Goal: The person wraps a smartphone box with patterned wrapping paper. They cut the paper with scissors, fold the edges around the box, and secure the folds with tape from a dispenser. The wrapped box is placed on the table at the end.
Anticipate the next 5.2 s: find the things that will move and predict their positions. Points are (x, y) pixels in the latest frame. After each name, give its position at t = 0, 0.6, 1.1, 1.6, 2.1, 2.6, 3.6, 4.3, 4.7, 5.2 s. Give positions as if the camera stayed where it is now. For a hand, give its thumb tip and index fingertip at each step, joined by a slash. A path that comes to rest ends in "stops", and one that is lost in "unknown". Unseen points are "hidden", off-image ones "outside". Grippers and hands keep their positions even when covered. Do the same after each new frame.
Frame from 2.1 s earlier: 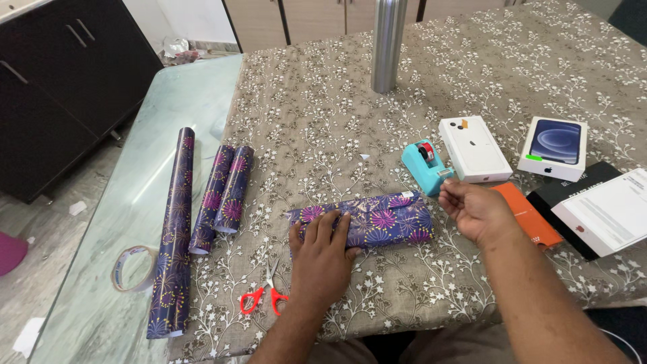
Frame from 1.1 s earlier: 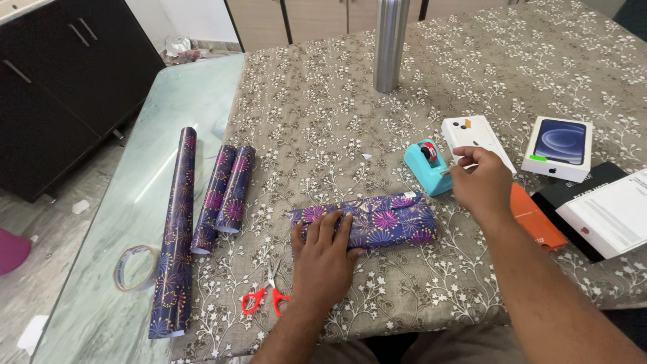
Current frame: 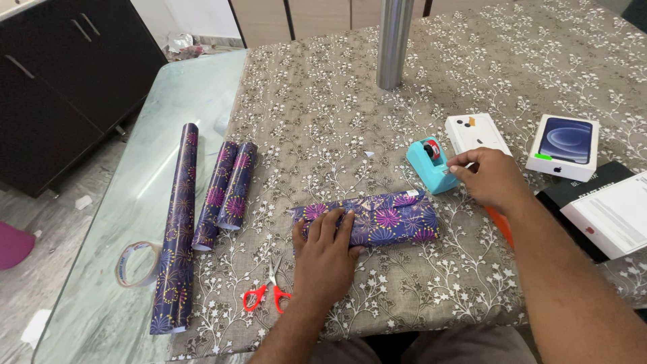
right hand: (453, 172)/(451, 165) (450, 174)/(452, 168) (458, 157)/(456, 159) (441, 171)/(457, 171) (443, 157)/(446, 158) (428, 159)/(443, 157) (429, 148)/(429, 142) (431, 147)/(425, 136) (435, 163)/(450, 162) (434, 159)/(442, 149)

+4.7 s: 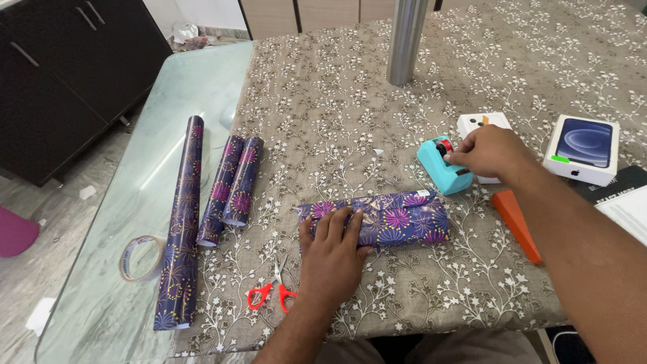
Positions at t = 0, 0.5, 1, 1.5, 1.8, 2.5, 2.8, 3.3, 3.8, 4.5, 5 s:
right hand: (448, 161)/(463, 160) (447, 158)/(456, 147) (467, 154)/(442, 134) (459, 163)/(457, 146) (458, 155)/(456, 147) (461, 163)/(455, 148) (451, 161)/(447, 142) (457, 151)/(449, 144) (461, 157)/(455, 154) (468, 170)/(466, 166) (469, 182)/(470, 175)

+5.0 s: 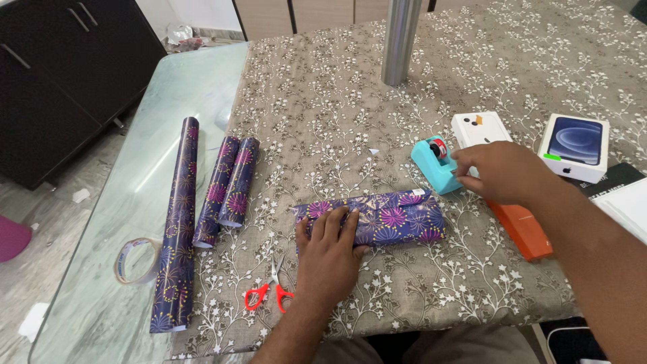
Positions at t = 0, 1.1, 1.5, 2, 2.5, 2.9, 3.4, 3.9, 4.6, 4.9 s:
piece of clear tape: (454, 170) (453, 188) (420, 207) (368, 211) (362, 212) hidden hidden hidden hidden hidden
right hand: (462, 181)/(463, 174) (454, 191)/(460, 189) (423, 210)/(428, 207) (370, 213)/(375, 208) (365, 215)/(367, 208) (369, 214)/(369, 210) (369, 216)/(368, 213) (363, 209)/(367, 207) (367, 215)/(369, 213) (367, 227)/(368, 219)

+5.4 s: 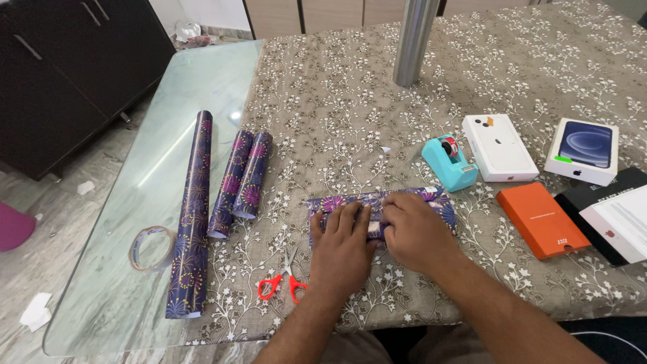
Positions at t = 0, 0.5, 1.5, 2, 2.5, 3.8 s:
phone box in purple patterned wrapping paper: (381, 215) (379, 215) (395, 242) (413, 243) (435, 255) (417, 255)
left hand: (377, 245)/(365, 206) (379, 244)/(365, 208) (378, 240)/(369, 222) (396, 254)/(378, 215) (404, 270)/(396, 221) (400, 247)/(400, 239)
right hand: (389, 226)/(382, 213) (390, 214)/(390, 180) (412, 239)/(418, 229) (433, 246)/(434, 230) (437, 255)/(440, 224) (431, 251)/(425, 229)

